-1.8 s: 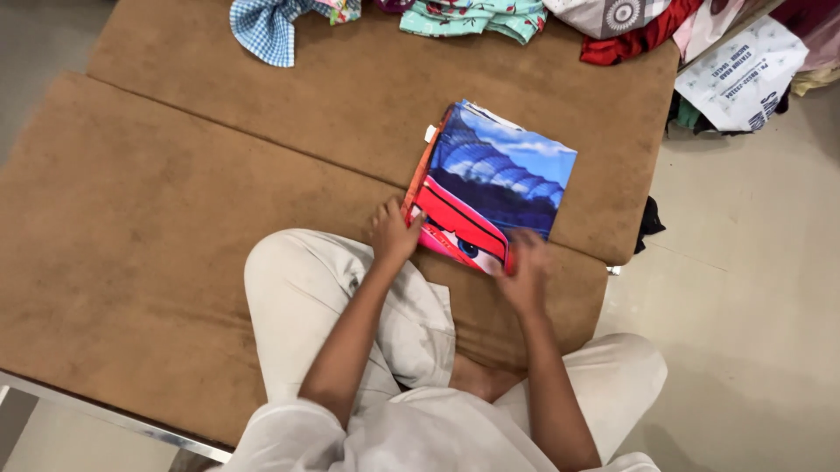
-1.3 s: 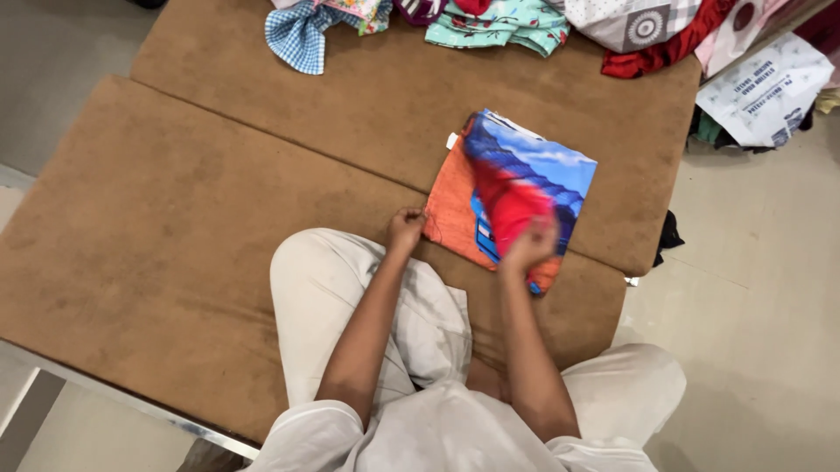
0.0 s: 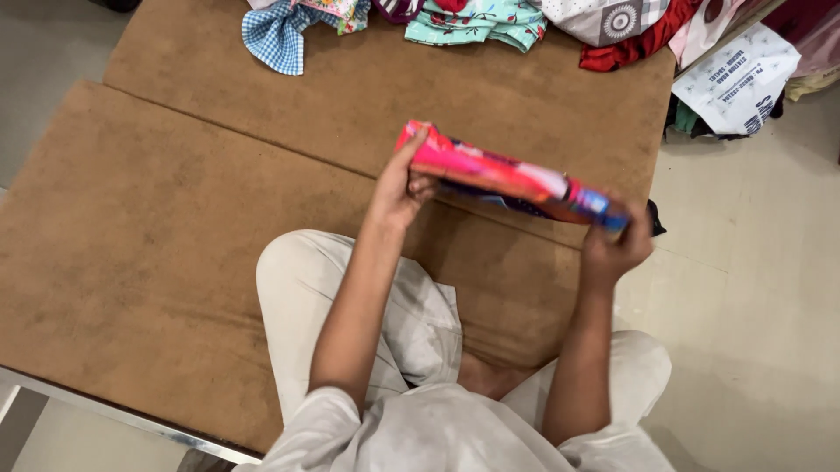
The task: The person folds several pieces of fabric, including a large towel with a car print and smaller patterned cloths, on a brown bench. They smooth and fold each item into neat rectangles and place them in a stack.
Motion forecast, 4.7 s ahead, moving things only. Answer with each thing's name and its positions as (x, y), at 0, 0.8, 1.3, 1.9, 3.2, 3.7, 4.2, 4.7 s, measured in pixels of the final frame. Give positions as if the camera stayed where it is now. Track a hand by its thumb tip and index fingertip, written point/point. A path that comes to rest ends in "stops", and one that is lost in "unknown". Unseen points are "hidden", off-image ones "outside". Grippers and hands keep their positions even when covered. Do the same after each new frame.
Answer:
car print towel: (512, 181) (462, 189) (455, 194) (455, 194) (467, 173) (474, 163) (490, 142) (469, 214)
left hand: (418, 139)/(419, 155) (388, 242)/(370, 234) (435, 214)/(428, 184) (448, 182)/(451, 154) (425, 117)/(427, 116) (425, 106)/(424, 84) (391, 181)/(415, 170) (401, 222)/(407, 209)
right hand: (602, 209)/(614, 201) (536, 262)/(521, 242) (464, 206)/(475, 180) (479, 173)/(484, 146) (539, 134)/(540, 128) (557, 126)/(558, 113) (585, 205)/(579, 192) (547, 245)/(544, 232)

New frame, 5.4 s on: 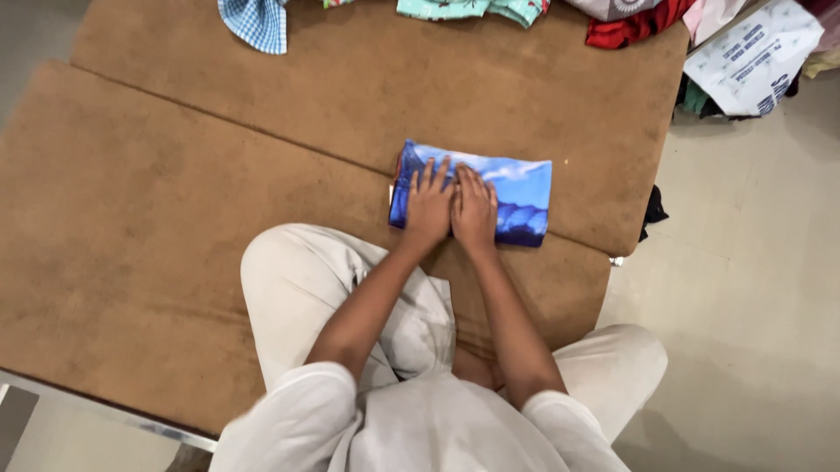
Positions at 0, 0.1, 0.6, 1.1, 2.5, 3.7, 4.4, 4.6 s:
left hand: (459, 195)/(460, 166) (455, 202)/(458, 172) (388, 163)/(375, 163) (390, 196)/(398, 175) (414, 205)/(390, 192) (430, 235)/(414, 234) (425, 223)/(419, 222) (424, 229)/(413, 228)
right hand: (455, 191)/(460, 166) (454, 198)/(464, 167) (529, 191)/(543, 192) (556, 207)/(562, 190) (543, 216)/(563, 206) (552, 219)/(554, 225) (542, 220)/(551, 227) (544, 224)/(555, 230)

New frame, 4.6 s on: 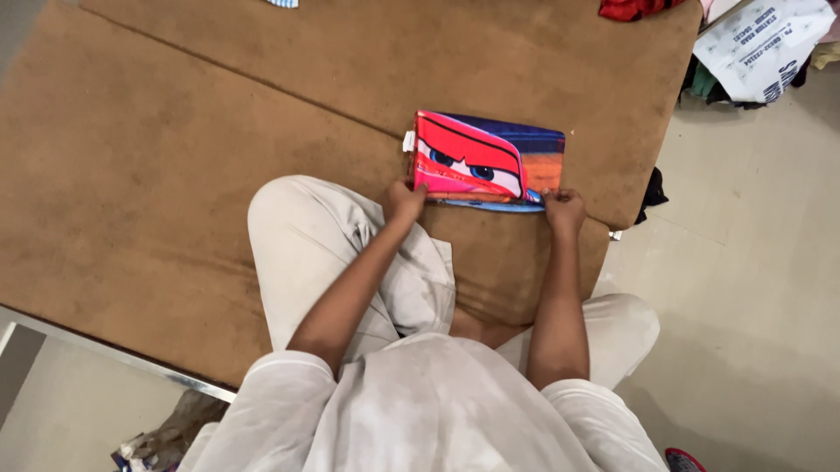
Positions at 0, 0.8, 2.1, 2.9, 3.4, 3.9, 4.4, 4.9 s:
car print towel: (488, 161) (490, 149) (485, 149) (383, 96) (187, 152) (166, 170) (177, 183) (177, 183)
left hand: (425, 182)/(414, 181) (431, 151)/(429, 150) (448, 143)/(429, 101) (312, 113)/(314, 100) (168, 222)/(148, 210) (176, 170)/(139, 149) (206, 182)/(176, 159) (298, 122)/(283, 93)
right hand: (545, 186)/(555, 192) (556, 175)/(560, 179) (533, 154)/(554, 130) (460, 104)/(457, 92) (242, 93)/(244, 66) (171, 159)/(148, 132) (290, 146)/(280, 113) (413, 128)/(426, 89)

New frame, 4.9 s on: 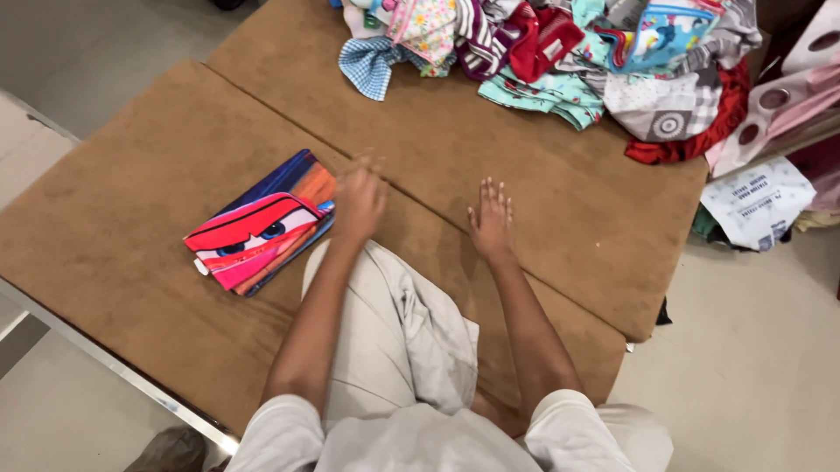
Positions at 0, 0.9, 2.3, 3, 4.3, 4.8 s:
floral cloth with pink trim: (423, 29) (423, 29) (441, 150) (576, 137) (521, 245) (522, 227)
left hand: (384, 186)/(379, 162) (409, 95)/(409, 62) (472, 93)/(479, 49) (528, 64)/(515, 63) (451, 229)/(454, 226) (476, 175)/(472, 173)
right hand: (470, 208)/(486, 180) (440, 131)/(448, 88) (480, 129)/(461, 108) (668, 140)/(669, 131) (589, 276)/(592, 272) (588, 223)/(592, 223)

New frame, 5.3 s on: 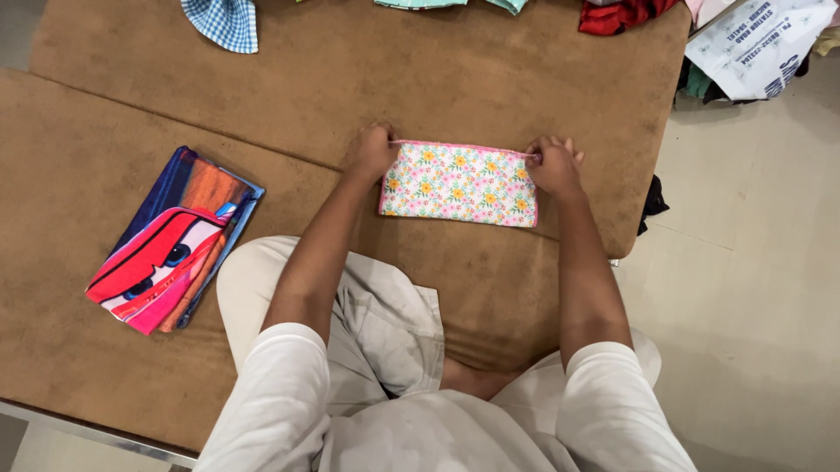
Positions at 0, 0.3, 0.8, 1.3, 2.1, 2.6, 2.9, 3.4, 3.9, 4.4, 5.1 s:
floral cloth with pink trim: (459, 184) (461, 168) (457, 205) (466, 202) (427, 193) (417, 199) (421, 206) (416, 202) (428, 205) (428, 212) (421, 198)
left hand: (395, 146)/(392, 140) (388, 131)/(388, 116) (383, 230)/(384, 227) (431, 201)/(430, 197) (402, 170)/(394, 161) (390, 169)/(386, 166) (390, 176)/(385, 176) (393, 185)/(393, 187) (401, 207)/(399, 210) (396, 210)/(388, 215) (402, 186)/(397, 156)
right hand: (530, 161)/(532, 154) (551, 152)/(555, 142) (539, 242)/(535, 237) (539, 233)/(539, 233) (394, 227)/(394, 202) (419, 196)/(426, 172) (453, 177)/(450, 162) (452, 170)/(449, 166) (461, 188)/(465, 173) (476, 186)/(472, 170) (432, 207)/(455, 177)

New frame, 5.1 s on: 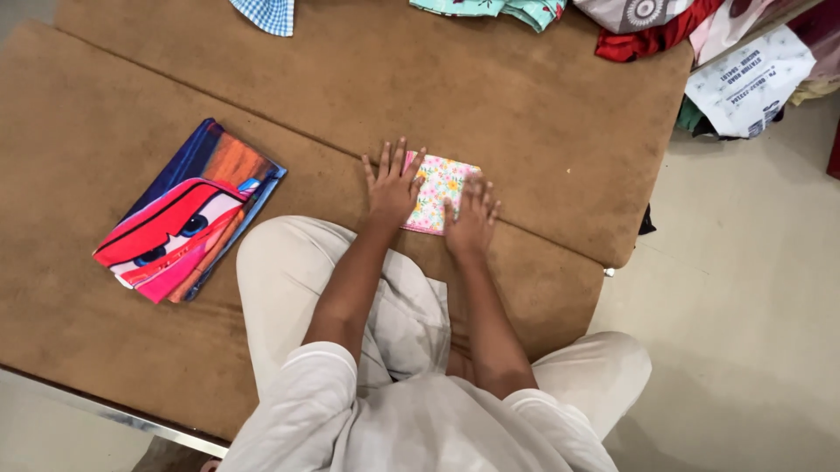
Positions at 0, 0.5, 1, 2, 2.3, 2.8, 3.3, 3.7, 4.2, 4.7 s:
floral cloth with pink trim: (438, 193) (438, 193) (458, 166) (430, 193) (427, 184) (332, 96) (290, 108) (283, 91) stops
left hand: (421, 176)/(420, 146) (427, 181)/(420, 151) (416, 170)/(418, 153) (412, 194)/(401, 166) (406, 172)/(389, 169) (311, 117)/(319, 105) (256, 130)/(245, 132) (319, 98)/(295, 91) (333, 53)/(319, 26) (312, 5)/outside
right hand: (447, 200)/(471, 174) (440, 190)/(459, 164) (482, 174)/(484, 164) (449, 193)/(454, 172) (446, 168)/(448, 163) (359, 70)/(360, 60) (316, 87)/(319, 59) (303, 112)/(296, 88) outside outside

